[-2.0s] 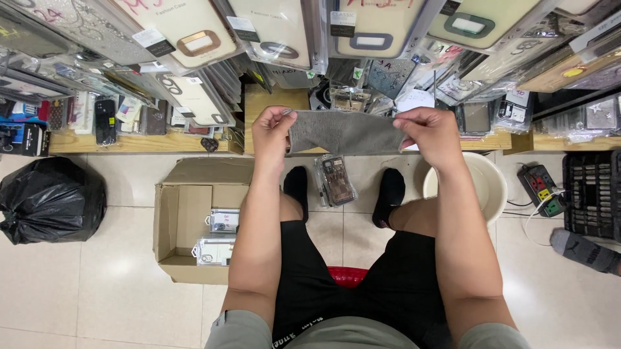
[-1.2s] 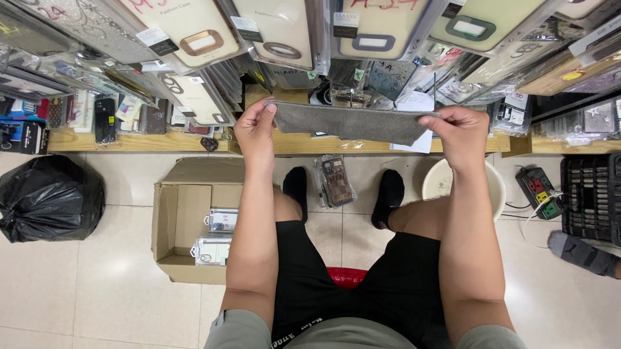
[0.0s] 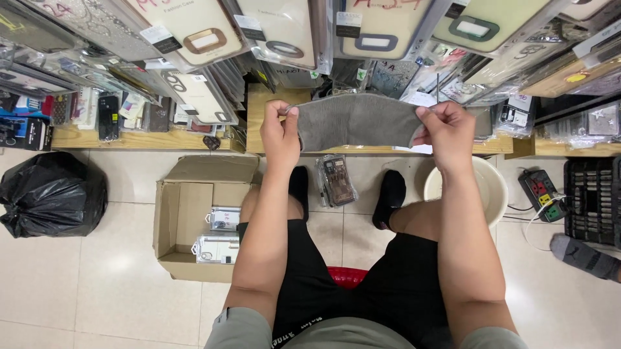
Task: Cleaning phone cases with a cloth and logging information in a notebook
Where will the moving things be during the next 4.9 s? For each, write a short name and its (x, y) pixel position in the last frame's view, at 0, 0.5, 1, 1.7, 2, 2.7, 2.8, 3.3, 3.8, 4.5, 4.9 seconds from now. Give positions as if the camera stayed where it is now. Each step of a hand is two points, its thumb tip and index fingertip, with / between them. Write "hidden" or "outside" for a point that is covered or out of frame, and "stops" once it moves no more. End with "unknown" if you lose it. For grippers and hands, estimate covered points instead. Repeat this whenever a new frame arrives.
gray cleaning cloth: (357, 121) (357, 119) (352, 123) (350, 133) (341, 145) (333, 147) (330, 148) (344, 143) (360, 158) (339, 138) (352, 126)
left hand: (291, 109)/(288, 111) (349, 130)/(341, 127) (355, 133)/(346, 129) (339, 135)/(336, 127) (333, 138)/(329, 128) (323, 138)/(318, 130) (322, 138)/(318, 131) (318, 128)/(317, 120) (356, 164)/(353, 155) (320, 121)/(319, 129) (367, 159)/(369, 143)
right hand: (420, 109)/(423, 117) (366, 136)/(368, 132) (353, 139)/(355, 135) (358, 147)/(355, 130) (355, 152)/(364, 135) (358, 153)/(361, 144) (358, 154)/(361, 142) (378, 142)/(385, 136) (369, 137)/(372, 119) (375, 137)/(374, 131) (370, 125)/(358, 133)

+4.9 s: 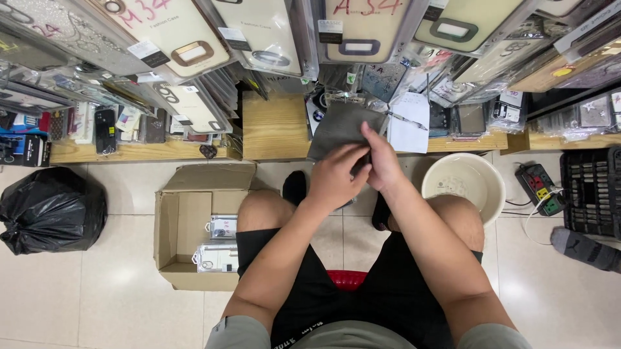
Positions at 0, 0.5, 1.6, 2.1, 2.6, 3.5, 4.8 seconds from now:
gray cleaning cloth: (345, 129) (340, 153) (350, 142) (391, 121) (393, 121) (402, 119) (335, 170)
brown checkered phone case in plastic sleeve: (335, 187) (335, 187) (335, 187) (335, 187) (328, 172) (425, 197) hidden
left hand: (361, 161)/(362, 145) (319, 127)/(321, 124) (332, 133)/(332, 126) (331, 160)/(331, 161) (329, 192)/(323, 196) (360, 161)/(344, 120) (306, 133)/(323, 110)
right hand: (364, 128)/(352, 135) (360, 143)/(351, 135) (380, 121)/(354, 122) (422, 103)/(401, 104) (422, 104)/(408, 110) (422, 112)/(417, 124) (322, 203)/(313, 177)

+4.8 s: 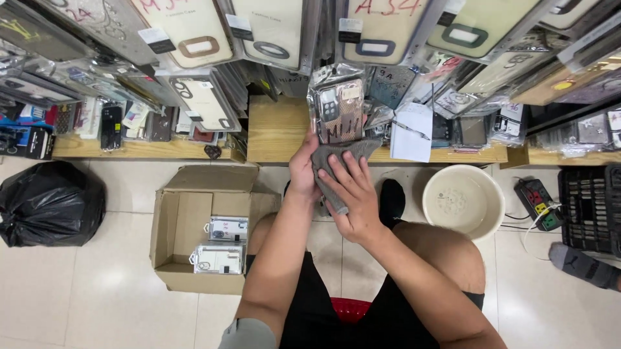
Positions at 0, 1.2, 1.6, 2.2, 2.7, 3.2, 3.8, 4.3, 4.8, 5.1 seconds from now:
gray cleaning cloth: (342, 167) (345, 169) (328, 180) (373, 128) (347, 159) (360, 187) (372, 159) (359, 181) (414, 145) (379, 155)
brown checkered phone case in plastic sleeve: (340, 118) (344, 132) (306, 124) (352, 161) (346, 127) (302, 129) (352, 165) (351, 147) (362, 158) (354, 155)
left hand: (315, 129)/(332, 108) (319, 147)/(327, 120) (291, 131)/(281, 104) (358, 161)/(357, 126) (312, 148)/(322, 123) (280, 123)/(277, 104) (341, 143)/(348, 123) (333, 139)/(340, 121) (343, 144)/(347, 124) (338, 139)/(334, 119)
right hand: (327, 199)/(320, 172) (327, 214)/(319, 176) (339, 211)/(318, 186) (360, 176)/(357, 129) (329, 206)/(318, 170) (381, 181)/(359, 169) (390, 204)/(360, 157) (377, 224)/(346, 184) (437, 142)/(416, 135) (398, 182)/(365, 151)

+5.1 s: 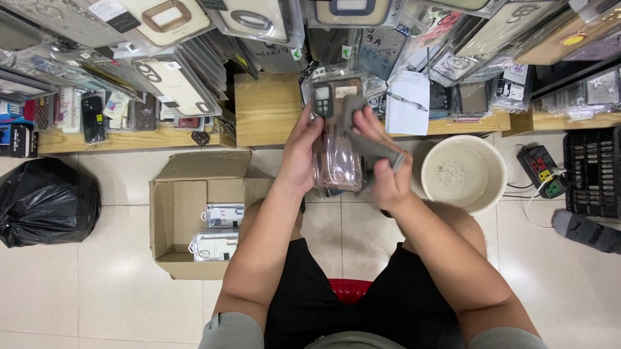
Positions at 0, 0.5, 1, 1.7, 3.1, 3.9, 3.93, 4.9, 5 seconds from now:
gray cleaning cloth: (367, 134) (363, 131) (359, 117) (330, 158) (356, 137) (369, 130) (371, 130) (379, 126) (378, 125)
brown checkered phone case in plastic sleeve: (337, 136) (323, 128) (343, 157) (323, 119) hidden (343, 162) stops
left hand: (324, 119)/(320, 96) (312, 106)/(320, 94) (333, 132)/(353, 112) (307, 116)/(322, 103) (348, 159)/(362, 139) (350, 151)/(360, 142) (348, 147)/(356, 137) (336, 125)/(332, 125) (334, 121)/(330, 122)
right hand: (388, 163)/(352, 130) (353, 176)/(341, 133) (351, 153)/(345, 112) (325, 196)/(315, 158) (340, 176)/(331, 140) (358, 150)/(352, 123) (363, 144)/(356, 119) (377, 118)/(366, 120) (365, 122)/(362, 127)

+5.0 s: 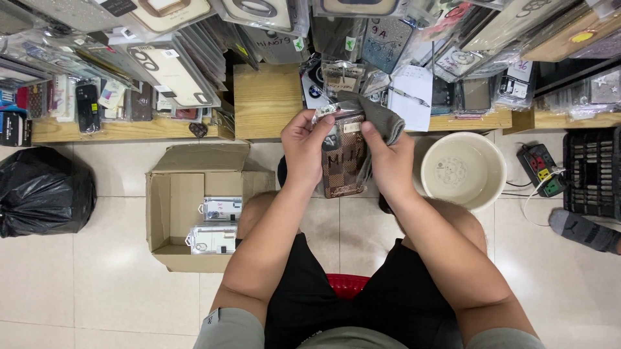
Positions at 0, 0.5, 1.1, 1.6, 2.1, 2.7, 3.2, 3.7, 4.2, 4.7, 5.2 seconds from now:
gray cleaning cloth: (380, 119) (394, 116) (361, 117) (365, 118) (363, 120) (397, 105) (356, 120) (357, 113) (345, 127) (363, 119) (351, 119)
brown checkered phone case in plastic sleeve: (344, 155) (342, 155) (348, 180) (348, 175) (349, 171) (352, 163) (348, 189) (348, 172) (336, 184) (345, 173) (339, 173)
left hand: (336, 114)/(332, 115) (322, 107)/(327, 104) (343, 148)/(357, 135) (354, 153)/(364, 128) (346, 157)/(350, 118) (345, 158)/(353, 114) (350, 164)/(361, 131) (344, 159)/(347, 118) (346, 155)/(357, 127) (343, 159)/(349, 120) (331, 130)/(334, 106)
right hand: (368, 116)/(365, 121) (399, 111)/(390, 107) (347, 147)/(341, 115) (366, 151)/(354, 115) (372, 146)/(357, 119) (383, 138)/(379, 105) (343, 165)/(329, 129) (370, 144)/(352, 120) (342, 171)/(329, 129) (372, 137)/(360, 111) (345, 155)/(337, 117)

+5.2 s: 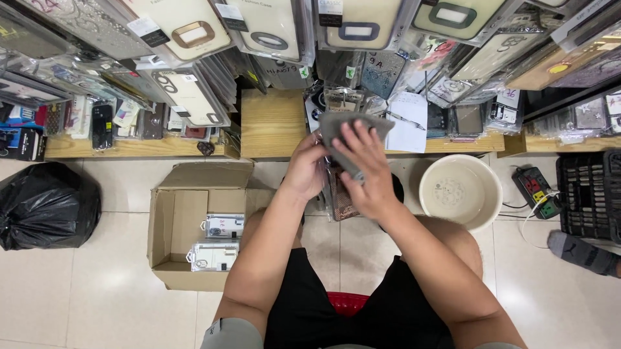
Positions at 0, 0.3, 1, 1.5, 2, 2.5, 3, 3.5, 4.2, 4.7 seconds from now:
gray cleaning cloth: (351, 138) (360, 124) (322, 169) (357, 133) (320, 161) (362, 155) (386, 142) (384, 143) (378, 156) (398, 128)
brown checkered phone case in plastic sleeve: (341, 189) (347, 172) (309, 131) (335, 152) (304, 124) (290, 122) (320, 125) (314, 131) (305, 132) (344, 152)
left hand: (333, 149)/(336, 127) (329, 151)/(343, 123) (297, 128)/(308, 118) (322, 123)/(326, 114) (284, 112)/(311, 109) (277, 118)/(289, 96) (326, 141)/(325, 130) (331, 144)/(333, 130) (317, 152)/(319, 145) (356, 158)/(356, 138)
right hand: (346, 170)/(339, 136) (357, 150)/(356, 116) (308, 210)/(298, 179) (371, 169)/(347, 127) (312, 202)/(300, 175) (386, 140)/(375, 143) (406, 141)/(391, 138) (387, 149)/(374, 131) (378, 155)/(365, 147) (416, 130)/(404, 126)

